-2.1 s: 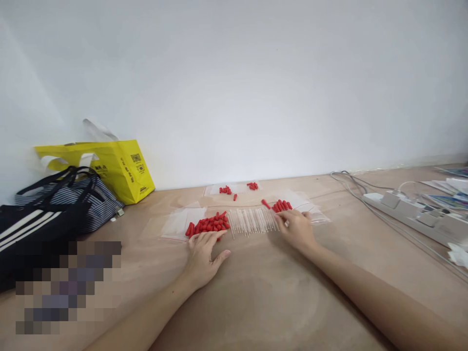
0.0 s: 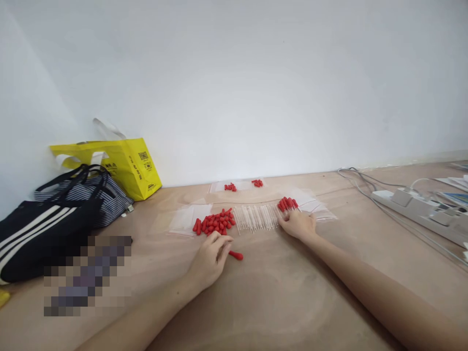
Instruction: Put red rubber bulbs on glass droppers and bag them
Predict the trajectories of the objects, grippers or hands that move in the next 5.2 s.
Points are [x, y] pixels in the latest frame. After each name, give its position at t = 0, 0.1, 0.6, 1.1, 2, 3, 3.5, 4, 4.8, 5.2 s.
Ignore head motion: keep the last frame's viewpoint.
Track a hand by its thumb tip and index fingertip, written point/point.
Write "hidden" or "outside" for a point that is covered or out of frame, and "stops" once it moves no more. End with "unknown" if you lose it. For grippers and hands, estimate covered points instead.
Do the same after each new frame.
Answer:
red rubber bulb: [236, 255] [232, 256] [239, 253] [238, 249] [237, 236] [232, 238] [235, 245] [237, 250] [254, 209] [286, 203]
glass dropper tube: hidden hidden [261, 236] [261, 233] [255, 235] [249, 238] [251, 244] [250, 247] [266, 218] [292, 211]
left hand: [231, 246]/[236, 246] [239, 252]/[239, 250] [236, 257]/[242, 261] [238, 250]/[243, 250] [235, 239]/[240, 237] [236, 238]/[238, 240] [239, 245]/[240, 247] [242, 250]/[243, 253] [234, 243]/[234, 225] [231, 241]/[233, 237]
right hand: [283, 220]/[287, 228] [283, 219]/[286, 227] [274, 235]/[277, 239] [267, 239]/[270, 235] [264, 236]/[263, 240] [259, 242]/[251, 240] [266, 244]/[255, 244] [257, 245]/[253, 251] [276, 224]/[272, 224] [291, 212]/[290, 210]

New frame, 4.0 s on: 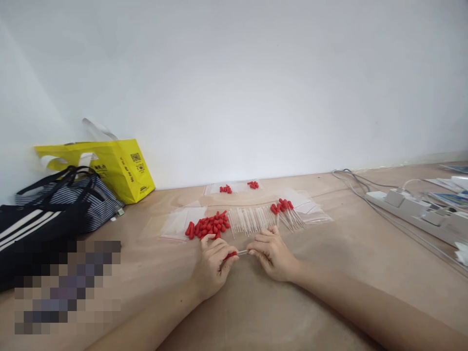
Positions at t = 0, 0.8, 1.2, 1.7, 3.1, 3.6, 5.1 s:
red rubber bulb: [231, 255] [249, 212] [282, 205] hidden hidden hidden hidden
glass dropper tube: [245, 252] [262, 221] [288, 214] hidden hidden hidden hidden
red rubber bulb: hidden hidden hidden hidden hidden [234, 262] [232, 249]
glass dropper tube: hidden hidden hidden hidden hidden [263, 231] [248, 248]
left hand: [236, 255]/[237, 258] [228, 247]/[229, 229] [225, 245]/[228, 241] [224, 245]/[227, 245] [217, 224]/[217, 225] [226, 264]/[231, 265] [236, 248]/[238, 252]
right hand: [251, 249]/[248, 256] [271, 227]/[267, 227] [287, 214]/[286, 212] [281, 218]/[284, 219] [273, 214]/[276, 217] [271, 235]/[269, 238] [260, 250]/[248, 251]

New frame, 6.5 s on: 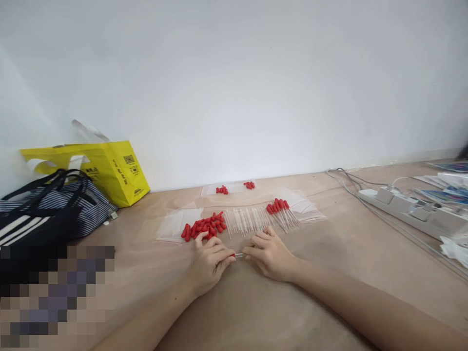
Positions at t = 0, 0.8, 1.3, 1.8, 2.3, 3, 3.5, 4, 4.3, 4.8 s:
red rubber bulb: [233, 255] [274, 205] hidden hidden hidden hidden hidden hidden hidden hidden
red rubber bulb: hidden hidden hidden [221, 212] [225, 254] [223, 247] [224, 253] [227, 260] [227, 262] [225, 256]
glass dropper tube: hidden hidden hidden hidden [257, 226] [239, 246] [240, 251] [241, 257] [240, 258] [240, 253]
left hand: [233, 256]/[237, 259] [216, 242]/[217, 231] [219, 224]/[216, 222] [222, 211]/[221, 217] [226, 257]/[230, 251] [224, 250]/[228, 250] [229, 253]/[231, 256] [231, 261]/[233, 265] [232, 262]/[233, 265] [228, 258]/[229, 261]
right hand: [246, 257]/[243, 255] [277, 213]/[275, 213] [272, 213]/[274, 220] [269, 216]/[270, 215] [265, 228]/[261, 230] [251, 251]/[241, 251] [252, 249]/[246, 254] [250, 256]/[246, 261] [247, 257]/[245, 262] [247, 255]/[242, 257]

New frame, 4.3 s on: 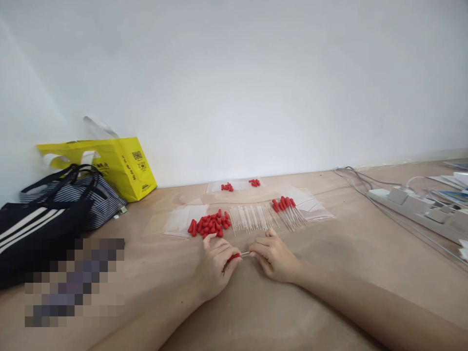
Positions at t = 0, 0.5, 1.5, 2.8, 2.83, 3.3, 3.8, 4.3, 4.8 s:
red rubber bulb: [233, 256] [231, 250] [289, 202] hidden hidden hidden hidden hidden hidden
glass dropper tube: [246, 253] [246, 248] [295, 211] hidden hidden hidden hidden hidden hidden
glass dropper tube: hidden hidden hidden hidden hidden [274, 215] [265, 222] [255, 239] [250, 244]
left hand: [239, 256]/[240, 260] [235, 253]/[236, 255] [225, 243]/[226, 229] [222, 211]/[218, 211] [222, 212]/[218, 211] [220, 209]/[218, 213] unknown
right hand: [253, 252]/[251, 258] [254, 251]/[249, 252] [290, 207]/[291, 208] [275, 214]/[273, 212] [275, 214]/[274, 211] [277, 220]/[278, 223] [275, 230]/[267, 228] [263, 243]/[258, 247] [257, 249]/[252, 252]

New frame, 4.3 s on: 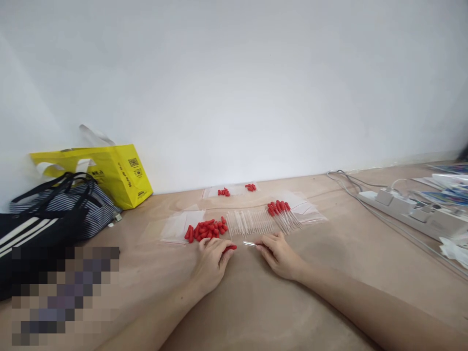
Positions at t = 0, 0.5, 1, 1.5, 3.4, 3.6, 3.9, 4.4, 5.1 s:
red rubber bulb: [231, 248] [234, 248] [235, 256] [236, 258] hidden hidden hidden hidden hidden
glass dropper tube: [252, 244] [247, 249] [246, 255] [246, 256] hidden hidden hidden hidden hidden
red rubber bulb: hidden hidden hidden hidden hidden [222, 205] [236, 253] [234, 250] [232, 250]
glass dropper tube: hidden hidden hidden hidden hidden hidden [263, 203] [252, 241] [245, 251]
left hand: [232, 250]/[236, 250] [234, 251]/[239, 252] [238, 259]/[240, 263] [239, 259]/[243, 261] unknown
right hand: [259, 247]/[255, 251] [254, 253]/[249, 257] [259, 255]/[251, 261] [254, 256]/[247, 260] [272, 217]/[272, 216] [273, 218]/[272, 216] [269, 215]/[269, 218] [263, 245]/[253, 246] [254, 255]/[248, 256]

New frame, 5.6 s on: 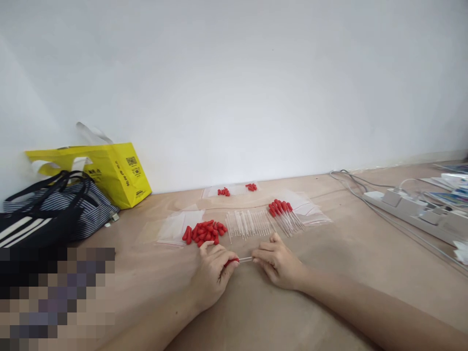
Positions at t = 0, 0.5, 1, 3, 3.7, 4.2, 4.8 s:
red rubber bulb: hidden hidden hidden hidden [219, 236] [237, 257] [234, 252]
glass dropper tube: hidden hidden hidden hidden [267, 231] [259, 242] [249, 254]
right hand: [257, 258]/[254, 265] [255, 261]/[253, 269] [253, 262]/[251, 267] [273, 218]/[272, 217] [278, 237]/[267, 233] [267, 247]/[259, 248] [259, 258]/[249, 260]

